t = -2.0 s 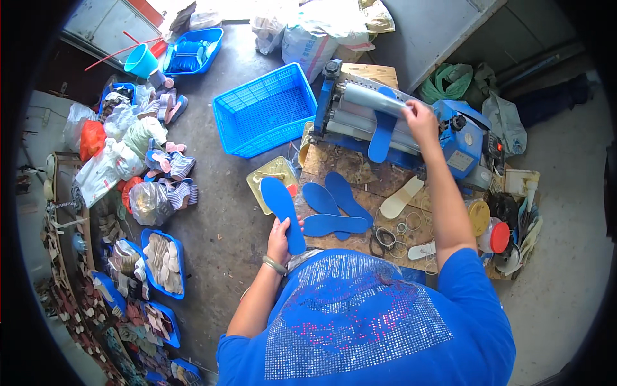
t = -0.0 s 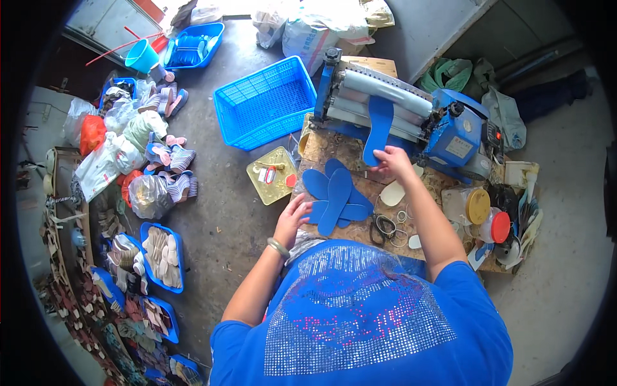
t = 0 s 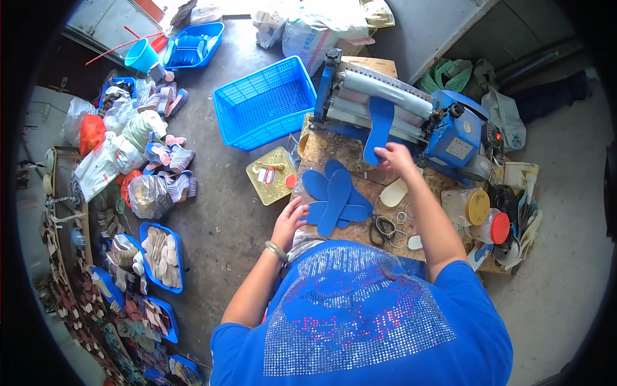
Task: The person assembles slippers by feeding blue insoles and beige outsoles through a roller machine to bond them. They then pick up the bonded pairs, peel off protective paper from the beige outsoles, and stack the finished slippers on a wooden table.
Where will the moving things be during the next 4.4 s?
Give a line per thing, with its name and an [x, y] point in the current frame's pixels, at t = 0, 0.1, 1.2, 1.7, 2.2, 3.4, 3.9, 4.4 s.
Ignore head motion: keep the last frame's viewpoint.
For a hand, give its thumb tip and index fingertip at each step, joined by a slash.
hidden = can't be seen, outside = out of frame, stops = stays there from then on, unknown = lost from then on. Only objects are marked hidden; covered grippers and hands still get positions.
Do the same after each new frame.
blue insole with beige backing: [379, 131] [378, 126] [419, 68] [410, 159] [384, 161] [388, 105] [401, 68] [303, 162]
left hand: [301, 206]/[301, 197] [288, 215]/[288, 208] [324, 124]/[306, 122] [325, 125]/[314, 132] [326, 126]/[319, 132] [261, 224]/[255, 229] [273, 220]/[270, 220] [292, 153]/[309, 138]
right hand: [375, 149]/[378, 154] [393, 117]/[400, 114] [435, 78]/[434, 76] [412, 189]/[416, 176] [390, 186]/[392, 175] [387, 76]/[402, 69] [397, 43]/[415, 35] [326, 173]/[345, 126]

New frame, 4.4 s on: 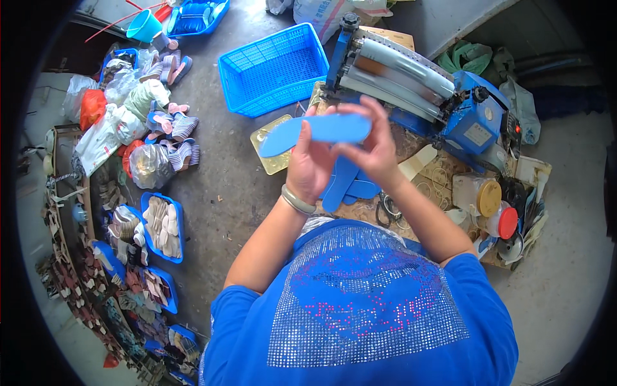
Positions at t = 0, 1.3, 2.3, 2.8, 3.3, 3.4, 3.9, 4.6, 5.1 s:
blue insole with beige backing: [314, 132] [261, 182] [269, 176] [284, 153] [240, 177] [238, 175] [246, 166] [253, 152] [259, 140]
blue insole with beige backing: [339, 185] [392, 113] [419, 43] [316, 124] [272, 189] [271, 190] [278, 184] [283, 174] [288, 167]
blue insole with beige backing: [361, 189] [361, 189] [361, 189] [361, 189] [333, 186] [331, 187] [372, 143] [401, 101] [416, 83]
left hand: [302, 122]/[322, 107] [269, 180]/[278, 169] [276, 174]/[288, 166] [273, 142]/[312, 132] [255, 180]/[283, 174] [253, 180]/[283, 175] [263, 173]/[292, 172] [272, 161]/[298, 162] [277, 152]/[304, 156]
right hand: [339, 146]/[364, 96] [400, 128]/[395, 125] [426, 26]/[426, 23] [350, 150]/[343, 150] [356, 195]/[349, 172] [356, 192]/[349, 174] [377, 173]/[376, 161] [380, 122]/[412, 104] [427, 50]/[436, 48]

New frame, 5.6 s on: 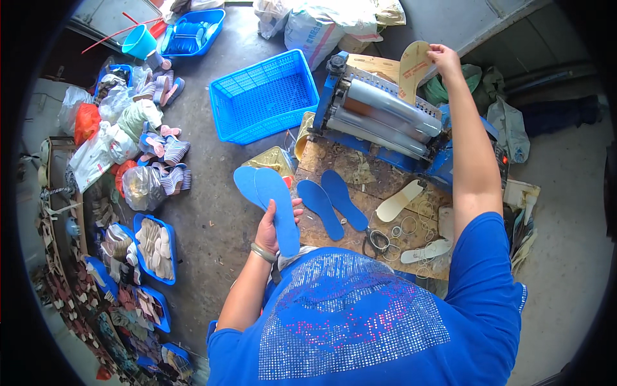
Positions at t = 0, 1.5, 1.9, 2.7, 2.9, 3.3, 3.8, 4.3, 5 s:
blue insole with beige backing: [249, 186] [220, 207] [223, 202] [233, 190] [230, 191] [235, 185] [252, 176] [247, 181] [214, 208]
blue insole with beige backing: [280, 209] [240, 203] [241, 198] [252, 188] [248, 189] [254, 187] [271, 176] [263, 174] [229, 201]
blue insole with beige backing: [413, 71] [264, 228] [267, 225] [275, 215] [272, 214] [276, 216] [291, 211] [313, 203] [277, 224]
blue insole with beige backing: [320, 207] [314, 207] [320, 208] [385, 152] [384, 147] [397, 109] [413, 71] [287, 216] [258, 226]
left hand: [269, 199]/[294, 199] [259, 226]/[266, 219] [264, 224]/[272, 217] [270, 215]/[277, 210] [267, 215]/[275, 210] [274, 215]/[283, 203] [272, 201]/[299, 193] [260, 191]/[299, 180] [244, 220]/[256, 212]
right hand: [424, 51]/[425, 45] [326, 220]/[331, 192] [334, 215]/[331, 199] [363, 159]/[391, 138] [396, 127]/[412, 112] [412, 76]/[412, 81] [433, 49]/[432, 46] [318, 256]/[308, 255] [343, 207]/[347, 184]

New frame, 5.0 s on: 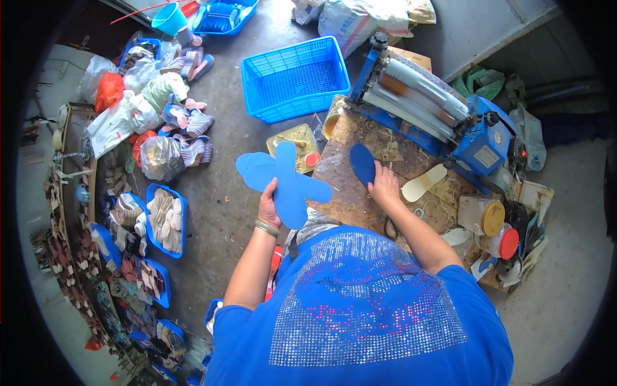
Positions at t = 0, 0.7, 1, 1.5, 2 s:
blue insole with beige backing: [244, 165] [256, 152] [255, 152] [266, 140] [269, 145]
blue insole with beige backing: [260, 159] [273, 150] [271, 151] [282, 140] [285, 145]
blue insole with beige backing: [307, 187] [319, 184] [315, 184] [325, 176] [331, 185]
blue insole with beige backing: [288, 185] [300, 179] [298, 179] [308, 170] [312, 179]
blue insole with beige backing: [365, 167] [413, 138] [412, 124] [422, 91] [441, 55]
left hand: [274, 180]/[286, 175] [287, 173]/[300, 169] [285, 173]/[297, 170] [296, 163]/[307, 162] [299, 172]/[311, 170]
right hand: [370, 184]/[377, 161] [409, 138]/[403, 134] [401, 127]/[391, 124] [438, 74]/[449, 67] [456, 47]/[456, 43]

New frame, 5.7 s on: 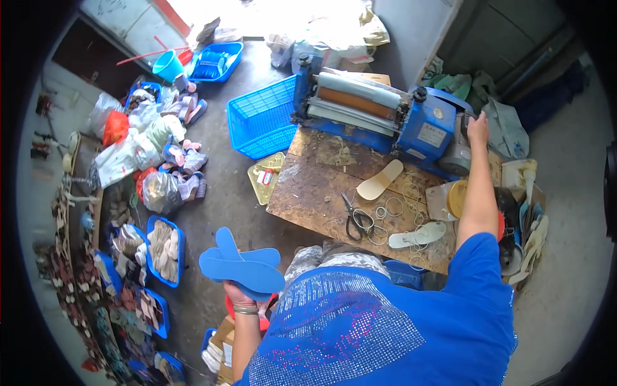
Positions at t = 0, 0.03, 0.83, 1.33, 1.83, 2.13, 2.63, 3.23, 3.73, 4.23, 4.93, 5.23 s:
blue insole with beige backing: [212, 254] [213, 257] [189, 333] [217, 376] [232, 377] [224, 365] [232, 369] [274, 370] [228, 331] [208, 312] [199, 318] [194, 331]
blue insole with beige backing: [223, 256] [223, 258] [187, 322] [210, 368] [227, 371] [219, 360] [225, 363] [266, 369] [230, 334] [211, 317] [204, 323] [200, 335]
blue insole with beige backing: [260, 259] [261, 261] [201, 328] [220, 364] [227, 363] [216, 350] [222, 353] [256, 361] [221, 329] [205, 315] [197, 323] [193, 334]
blue insole with beige backing: [228, 247] [229, 249] [190, 304] [223, 349] [221, 349] [209, 335] [212, 349] [239, 351] [214, 329] [202, 319] [197, 327] [194, 338]
blue insole with beige backing: [242, 272] [243, 275] [201, 323] [200, 353] [182, 323] [167, 317] [193, 341] [206, 371] [227, 371] [230, 374] stops
left hand: [225, 268]/[235, 254] [226, 270]/[235, 256] [200, 320]/[203, 305] [212, 358]/[209, 347] [217, 358]/[217, 348] [207, 345]/[209, 339] [211, 346]/[213, 346] [249, 360]/[246, 355] [217, 330]/[222, 329] [200, 316]/[206, 318] [194, 323]/[200, 325] [189, 334]/[195, 335]
right hand: [471, 116]/[482, 110] [471, 112]/[481, 106] [227, 317]/[195, 305] [217, 339]/[194, 343] [187, 306]/[172, 313] [168, 297]/[160, 310] [182, 318]/[188, 336] [195, 357]/[202, 372] [221, 367]/[232, 375] [226, 372]/[234, 379] [238, 383]/outside outside

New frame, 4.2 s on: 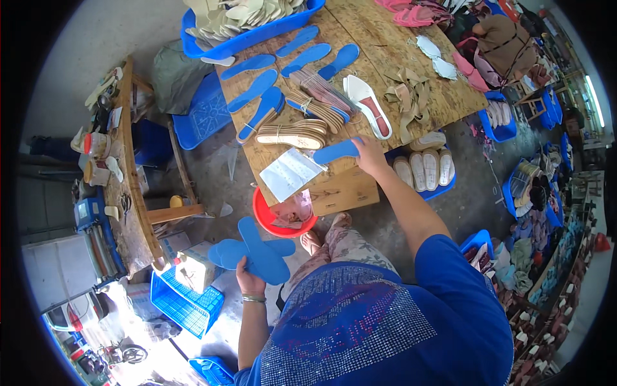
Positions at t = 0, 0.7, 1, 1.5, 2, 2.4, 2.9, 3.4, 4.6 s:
blue insole with beige backing: [215, 254] [228, 259] [243, 254] [254, 275] [257, 244] [280, 198] [305, 151] [307, 124] [287, 118]
blue insole with beige backing: [228, 246] [240, 248] [254, 243] [264, 261] [268, 230] [301, 192] [325, 151] [327, 128] [301, 126]
blue insole with beige backing: [238, 253] [257, 255] [273, 249] [284, 264] [291, 231] [320, 177] [342, 139] [342, 119] [324, 138]
blue insole with beige backing: [261, 251] [279, 249] [297, 242] [306, 252] [316, 220] [348, 186] [364, 160] [362, 130] [373, 127]
stack of white soles with red strip: [368, 106] [361, 99] [371, 79] [362, 72] stops
left hand: [245, 257]/[252, 248] [262, 258]/[267, 248] [280, 253]/[284, 244] [291, 265]/[293, 255] [302, 235]/[303, 225] [328, 196]/[332, 187] [356, 165]/[363, 159] [355, 141]/[355, 134] [327, 145]/[325, 142]
right hand: [359, 154]/[354, 137] [368, 126]/[382, 108] [367, 101]/[378, 93] [364, 92]/[380, 80] [350, 135]/[349, 119] [365, 195]/[352, 181] [379, 174]/[371, 150] [363, 164]/[366, 125] [380, 155]/[379, 126]

